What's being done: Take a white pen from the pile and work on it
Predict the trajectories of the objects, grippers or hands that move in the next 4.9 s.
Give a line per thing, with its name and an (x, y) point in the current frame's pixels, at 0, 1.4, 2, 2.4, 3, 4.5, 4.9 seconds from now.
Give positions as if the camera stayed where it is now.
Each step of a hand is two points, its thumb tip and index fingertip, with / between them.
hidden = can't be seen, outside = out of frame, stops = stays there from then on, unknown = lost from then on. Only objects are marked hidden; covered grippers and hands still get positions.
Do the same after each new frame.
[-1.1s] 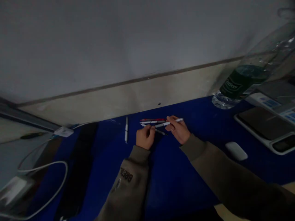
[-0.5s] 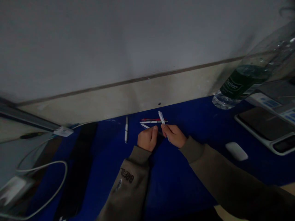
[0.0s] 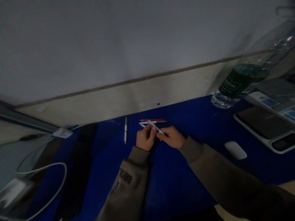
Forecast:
white pen with grey grip: (157, 128) (160, 127) (158, 128) (159, 128) (161, 128) (162, 128) (164, 128)
right hand: (156, 135)/(161, 141) (169, 117)/(163, 123) (163, 121)/(162, 128) (164, 120)/(163, 128) (168, 118)/(164, 126) (174, 114)/(169, 122) (175, 114)/(170, 122)

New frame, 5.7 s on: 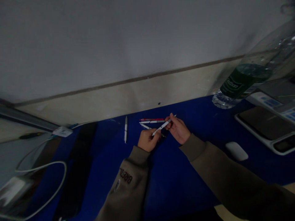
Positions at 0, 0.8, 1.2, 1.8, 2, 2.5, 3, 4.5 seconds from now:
white pen with grey grip: (164, 125) (176, 130) (175, 130) (172, 130) stops
left hand: (160, 130)/(160, 140) (164, 135)/(158, 142) (164, 135)/(159, 142) (172, 146)/(169, 138) stops
right hand: (171, 114)/(167, 121) (180, 111)/(181, 124) (179, 111)/(179, 124) (176, 112)/(176, 122) stops

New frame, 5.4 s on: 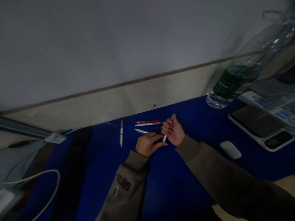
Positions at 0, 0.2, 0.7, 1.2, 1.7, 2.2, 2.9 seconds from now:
white pen with grey grip: (168, 130) (168, 130) (168, 129) (168, 127) (167, 124) stops
left hand: (167, 145)/(165, 137) (168, 147)/(165, 137) (166, 144)/(164, 136) (165, 143)/(163, 137) (164, 140)/(161, 139) (160, 137)/(161, 136) (160, 137)/(161, 135)

